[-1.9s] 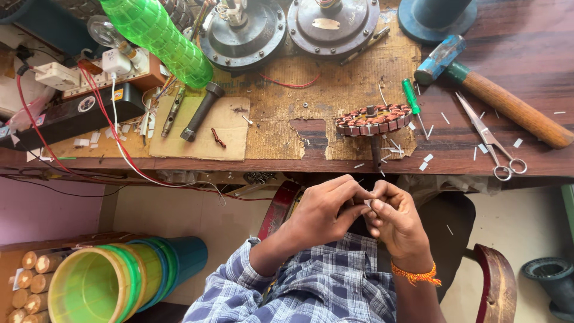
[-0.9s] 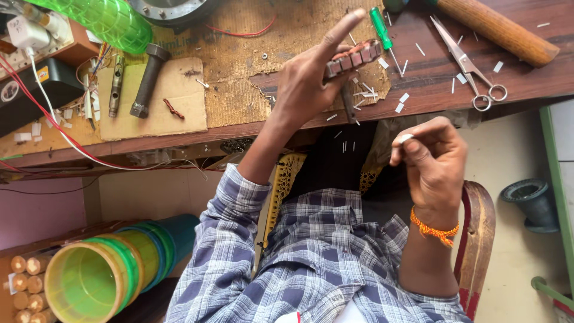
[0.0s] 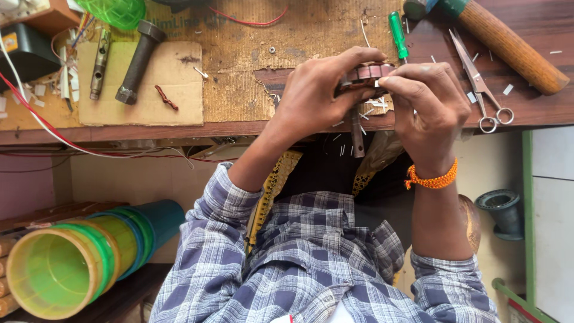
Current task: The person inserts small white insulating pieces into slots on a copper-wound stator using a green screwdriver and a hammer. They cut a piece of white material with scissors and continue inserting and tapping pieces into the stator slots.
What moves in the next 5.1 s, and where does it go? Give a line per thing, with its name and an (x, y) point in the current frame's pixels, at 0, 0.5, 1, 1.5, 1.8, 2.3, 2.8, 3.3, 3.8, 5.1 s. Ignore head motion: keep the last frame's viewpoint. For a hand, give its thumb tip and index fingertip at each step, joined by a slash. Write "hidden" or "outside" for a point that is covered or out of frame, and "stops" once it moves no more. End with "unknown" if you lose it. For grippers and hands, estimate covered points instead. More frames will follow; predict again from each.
copper-wound stator: (361, 74) (376, 73) (376, 74) (376, 74) (366, 71) (363, 82) (379, 86) (384, 84) (388, 82) (394, 78)
dark metal shaft: (356, 133) (367, 133) (366, 133) (365, 135) (357, 131) (354, 134) (365, 143) (371, 144) (374, 144) (380, 142)
small white insulating piece: (378, 83) (410, 71) (393, 81) (391, 78) (376, 74) (371, 88) (388, 93) (394, 90) (392, 85) (404, 85)
left hand: (371, 93)/(379, 53) (385, 87)/(394, 52) (382, 90)/(393, 48) (384, 89)/(392, 58) (381, 82)/(391, 45) (367, 93)/(373, 68) (382, 105)/(379, 76) (392, 101)/(375, 82) (395, 101)/(378, 80) (384, 96)/(379, 79)
right hand: (389, 80)/(388, 78) (418, 62)/(424, 61) (399, 72)/(408, 74) (395, 75)/(403, 72) (387, 76)/(389, 70) (380, 87)/(386, 81) (399, 92)/(395, 87) (407, 97)/(399, 90) (405, 93)/(396, 83) (416, 102)/(401, 85)

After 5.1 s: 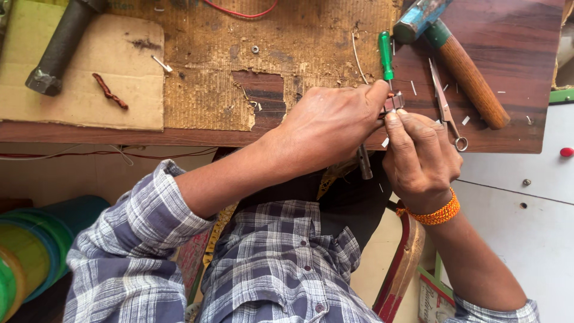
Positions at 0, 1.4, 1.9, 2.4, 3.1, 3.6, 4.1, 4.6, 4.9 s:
copper-wound stator: (386, 103) (348, 118) (329, 127) (342, 135) (347, 138) (346, 132) (348, 126) (339, 89) (348, 92)
green screwdriver: (387, 63) (387, 63) (387, 63) (387, 63) (387, 63) (387, 63) (387, 63) (374, 54) (448, 88)
dark metal shaft: (364, 162) (323, 169) (327, 172) (331, 179) (337, 118) (335, 113) (334, 165) (326, 132) (328, 138)
small white insulating piece: (394, 111) (353, 130) (336, 139) (350, 145) hidden hidden hidden hidden hidden
left hand: (371, 118)/(369, 100) (348, 133)/(342, 94) (338, 142)/(323, 110) (349, 152)/(335, 123) (347, 160)/(336, 126) (346, 150)/(333, 122) (337, 143)/(341, 113) (324, 109)/(338, 84) (342, 122)/(352, 86)
right hand: (401, 128)/(393, 112) (346, 143)/(364, 105) (334, 139)/(343, 112) (345, 144)/(353, 124) (359, 156)/(363, 125) (356, 148)/(363, 122) (373, 144)/(373, 106) (367, 70)/(386, 42) (433, 82)/(438, 53)

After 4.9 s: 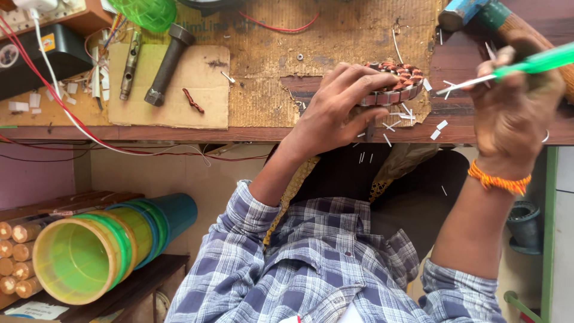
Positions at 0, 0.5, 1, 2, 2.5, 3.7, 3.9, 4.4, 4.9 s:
green screwdriver: (511, 70) (486, 104) (475, 106) (474, 85) (466, 88) (444, 134) (440, 151) (447, 137) (466, 150)
left hand: (385, 115)/(393, 78) (390, 112)/(399, 78) (392, 114)/(401, 78) (389, 114)/(407, 76) (393, 115)/(405, 77) (382, 122)/(395, 81) (391, 109)/(393, 77) (393, 107)/(389, 80) (383, 107)/(386, 80)
right hand: (489, 65)/(498, 34) (459, 106)/(517, 64) (449, 107)/(473, 70) (433, 91)/(482, 41) (423, 90)/(462, 53) (412, 125)/(421, 112) (407, 140)/(416, 127) (415, 126)/(423, 116) (443, 148)/(448, 131)

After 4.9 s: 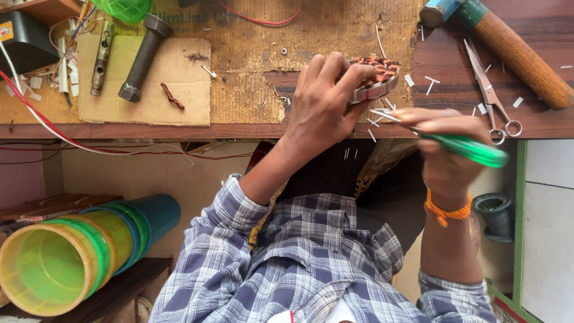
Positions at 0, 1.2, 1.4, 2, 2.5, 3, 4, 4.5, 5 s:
green screwdriver: (446, 142) (419, 150) (421, 148) (420, 154) (435, 138) (469, 137) (455, 86) (445, 90) (476, 96)
left hand: (366, 102)/(369, 75) (376, 108)/(384, 79) (377, 110)/(386, 80) (381, 107)/(387, 78) (382, 109)/(391, 78) (383, 109)/(394, 70) (384, 112)/(394, 79) (384, 111)/(391, 78) (370, 110)/(357, 86)
right hand: (425, 140)/(429, 124) (387, 129)/(400, 125) (386, 126)/(397, 124) (391, 133)/(398, 127) (401, 126)/(414, 112) (440, 127)/(457, 119) (424, 93)/(435, 77) (413, 95)/(420, 77) (471, 103)/(471, 85)

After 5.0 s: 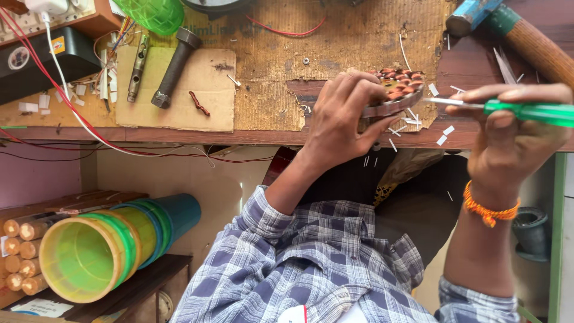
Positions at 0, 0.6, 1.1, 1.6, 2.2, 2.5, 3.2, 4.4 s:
copper-wound stator: (390, 92) (381, 92) (387, 90) (379, 78) (358, 70) (361, 92) (329, 66) (363, 80)
green screwdriver: (507, 109) (468, 137) (467, 147) (518, 130) (472, 59) (466, 65) stops
dark metal shaft: (375, 144) (372, 136) (376, 141) (375, 125) (358, 116) (354, 131) (333, 61) (425, 18)
left hand: (392, 120)/(380, 96) (383, 118)/(373, 94) (391, 118)/(394, 84) (387, 88)/(387, 60) (357, 84)/(351, 55) (360, 107)/(362, 80) (321, 21)/outside (329, 56)/(338, 43)
right hand: (501, 116)/(502, 96) (444, 132)/(456, 119) (445, 144)/(457, 131) (512, 128)/(509, 118) (458, 69)/(472, 66) (486, 61)/(494, 58) (474, 64)/(468, 65) (409, 71)/(414, 32)

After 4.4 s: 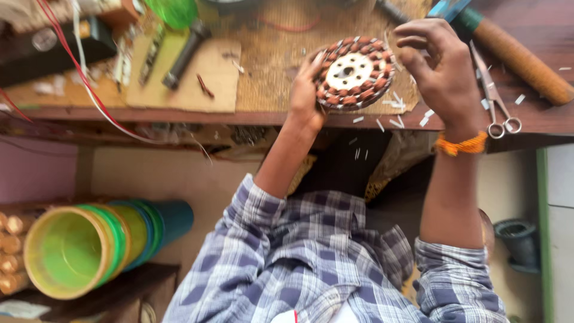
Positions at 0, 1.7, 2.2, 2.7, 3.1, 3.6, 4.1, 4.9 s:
copper-wound stator: (353, 73) (363, 76) (363, 76) (363, 76) (363, 76) (357, 78) (360, 81) (367, 76)
right hand: (391, 54)/(394, 20) (469, 203)/(540, 152) (482, 188)/(518, 157) (521, 174)/(529, 150) (462, 193)/(453, 177) (445, 192)/(441, 181) (447, 193)/(444, 184) (433, 45)/(475, 10)

